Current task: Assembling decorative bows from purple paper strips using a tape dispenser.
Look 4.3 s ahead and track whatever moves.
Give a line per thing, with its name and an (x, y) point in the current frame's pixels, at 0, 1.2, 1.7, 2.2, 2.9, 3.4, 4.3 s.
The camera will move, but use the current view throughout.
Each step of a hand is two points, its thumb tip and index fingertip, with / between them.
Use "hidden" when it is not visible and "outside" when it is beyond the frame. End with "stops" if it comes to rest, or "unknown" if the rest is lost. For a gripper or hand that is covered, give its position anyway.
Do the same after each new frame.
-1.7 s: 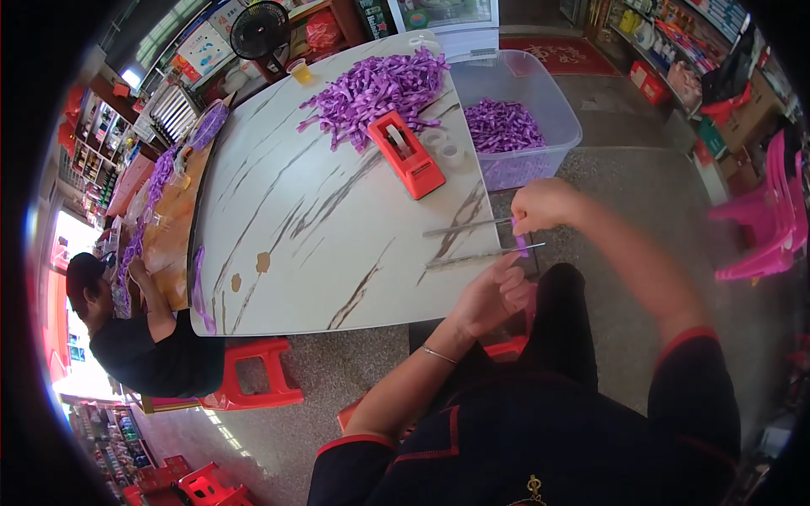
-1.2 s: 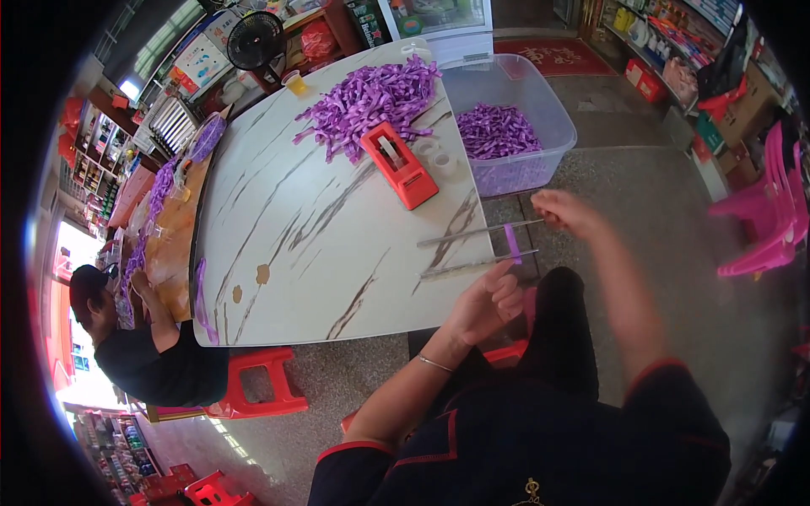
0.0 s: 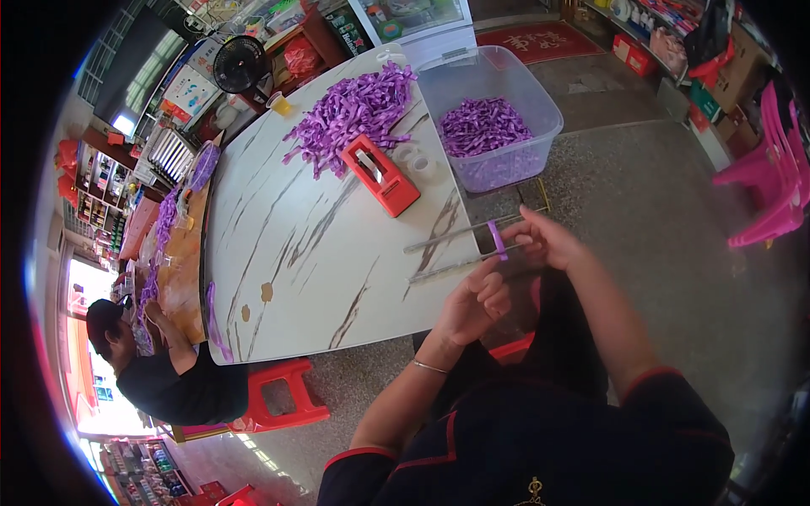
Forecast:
purple ribbon strip: (497, 239) (497, 240) (498, 240) (503, 237) (559, 231) hidden hidden
purple ribbon strip: (214, 323) (214, 323) (214, 323) (214, 323) (214, 323) (211, 316) (399, 357)
left hand: (483, 282)/(505, 256) (482, 281)/(501, 259) (483, 284)/(504, 257) (486, 278)/(507, 255) (326, 271)/(328, 254) (242, 332)/(236, 327) (324, 290)/(327, 289)
right hand: (515, 220)/(506, 233) (494, 232)/(488, 246) (498, 233)/(511, 237) (491, 242)/(484, 246) (553, 202)/(553, 216) (445, 106)/(451, 101) (467, 295)/(450, 299)

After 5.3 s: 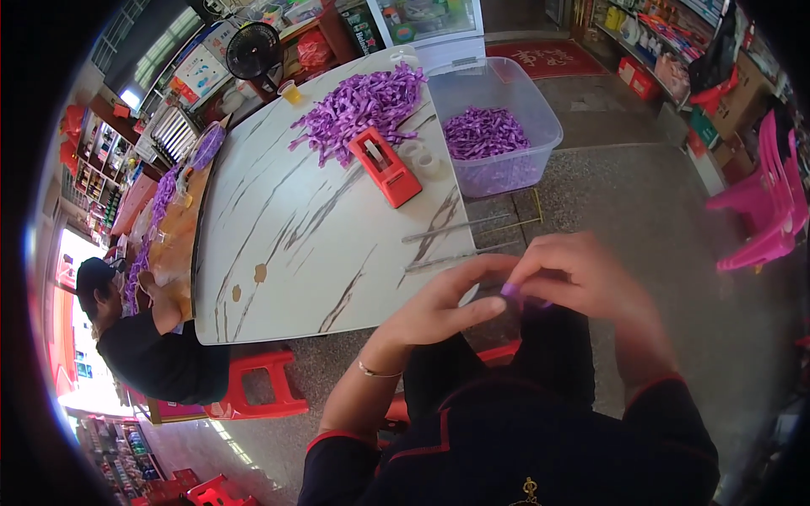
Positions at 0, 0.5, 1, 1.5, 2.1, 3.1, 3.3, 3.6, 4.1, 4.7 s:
purple ribbon strip: (516, 293) (529, 275) (533, 282) (545, 265) (550, 223) (495, 243) (488, 268) (515, 248) (523, 272) (538, 274)
left hand: (500, 305)/(513, 265) (497, 281)/(496, 276) (515, 269)/(525, 262) (541, 260)/(547, 267) (539, 234)/(547, 231) (424, 177)/(444, 187) (449, 163)/(465, 176) (444, 177)/(457, 198) (443, 293)/(438, 309) (464, 282)/(465, 275)
right hand: (529, 288)/(520, 280) (548, 274)/(545, 257) (544, 260)/(546, 258) (556, 245)/(554, 236) (535, 264)/(524, 250) (537, 336)/(533, 332) (511, 372)/(504, 368) (538, 339)/(533, 332) (579, 275)/(590, 233) (571, 307)/(579, 281)

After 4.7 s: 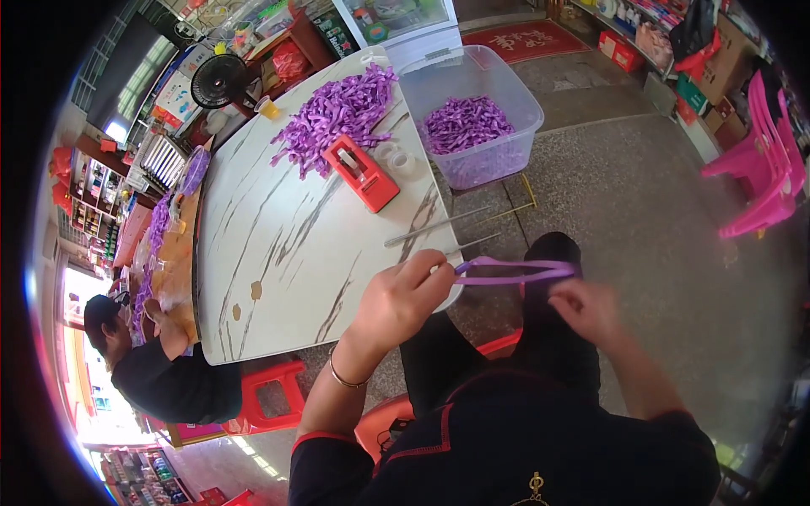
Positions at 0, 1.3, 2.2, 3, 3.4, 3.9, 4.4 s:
purple ribbon strip: (513, 269) (487, 292) (489, 210) (478, 232) (488, 280) (498, 300) (502, 306)
left hand: (443, 282)/(441, 275) (475, 280)/(470, 304) (452, 208)/(453, 203) (473, 212)/(464, 211) (469, 208)/(459, 207) stops
right hand: (563, 295)/(568, 267) (497, 276)/(499, 297) (495, 222)/(487, 226) (486, 247)/(480, 250) (510, 347)/(505, 349) (522, 398)/(519, 393) (531, 412)/(522, 403)

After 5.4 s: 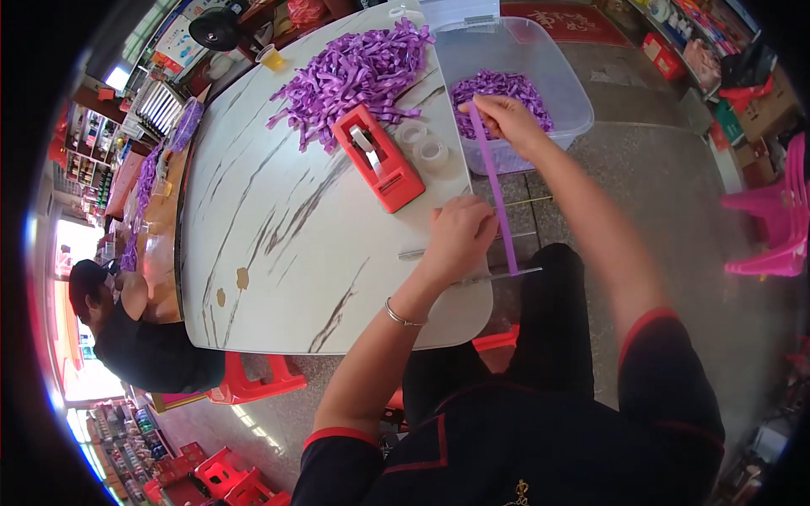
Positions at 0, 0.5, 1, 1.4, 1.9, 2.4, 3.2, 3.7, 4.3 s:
purple ribbon strip: (495, 190) (502, 258) (521, 301) (512, 227) (507, 252) stops
left hand: (492, 225)/(487, 224) (499, 232)/(491, 229) (504, 234)/(495, 231) (493, 215)/(486, 216) (501, 225)/(493, 221) (503, 232)/(495, 227) (509, 226)/(491, 226) (510, 230)/(498, 228) (500, 228)/(485, 228)
right hand: (475, 100)/(462, 111) (505, 274)/(499, 283) (546, 367)/(532, 372) (519, 187)/(503, 189) (507, 222)/(500, 230) (512, 278)/(516, 282) (511, 277)/(508, 281) (518, 268)/(514, 271) (510, 273)/(505, 274)

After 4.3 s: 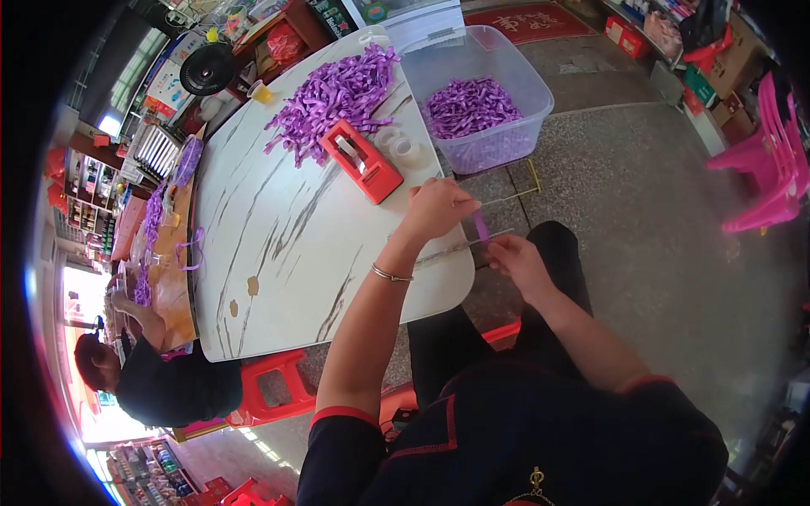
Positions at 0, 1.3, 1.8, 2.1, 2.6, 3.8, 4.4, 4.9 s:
purple ribbon strip: (481, 228) (476, 207) (484, 231) (489, 256) (487, 241) (490, 260) (489, 258) (493, 264)
right hand: (490, 245)/(486, 248) (464, 172)/(458, 167) (503, 223)/(493, 218) (507, 303)/(498, 298) (502, 288)/(495, 281) (517, 325)/(512, 318) (500, 291)/(493, 293) (505, 310)/(507, 317)

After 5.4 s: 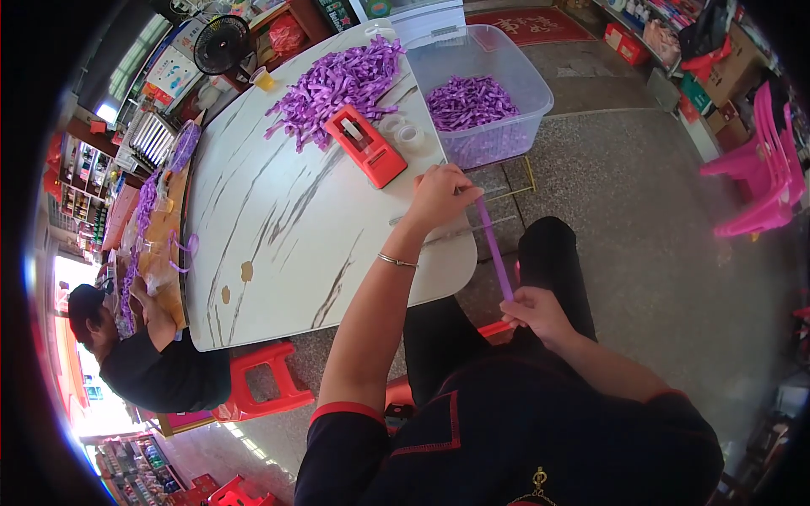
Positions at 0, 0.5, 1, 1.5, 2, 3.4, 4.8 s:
purple ribbon strip: (495, 250) (498, 248) (482, 199) (478, 198) (485, 219) (482, 214) (484, 210)
right hand: (505, 305)/(507, 309) (509, 300)/(515, 304) (476, 153)/(467, 165) (477, 167)/(458, 162) (481, 200)/(472, 193) (487, 233)/(476, 240) (494, 229)/(485, 246)

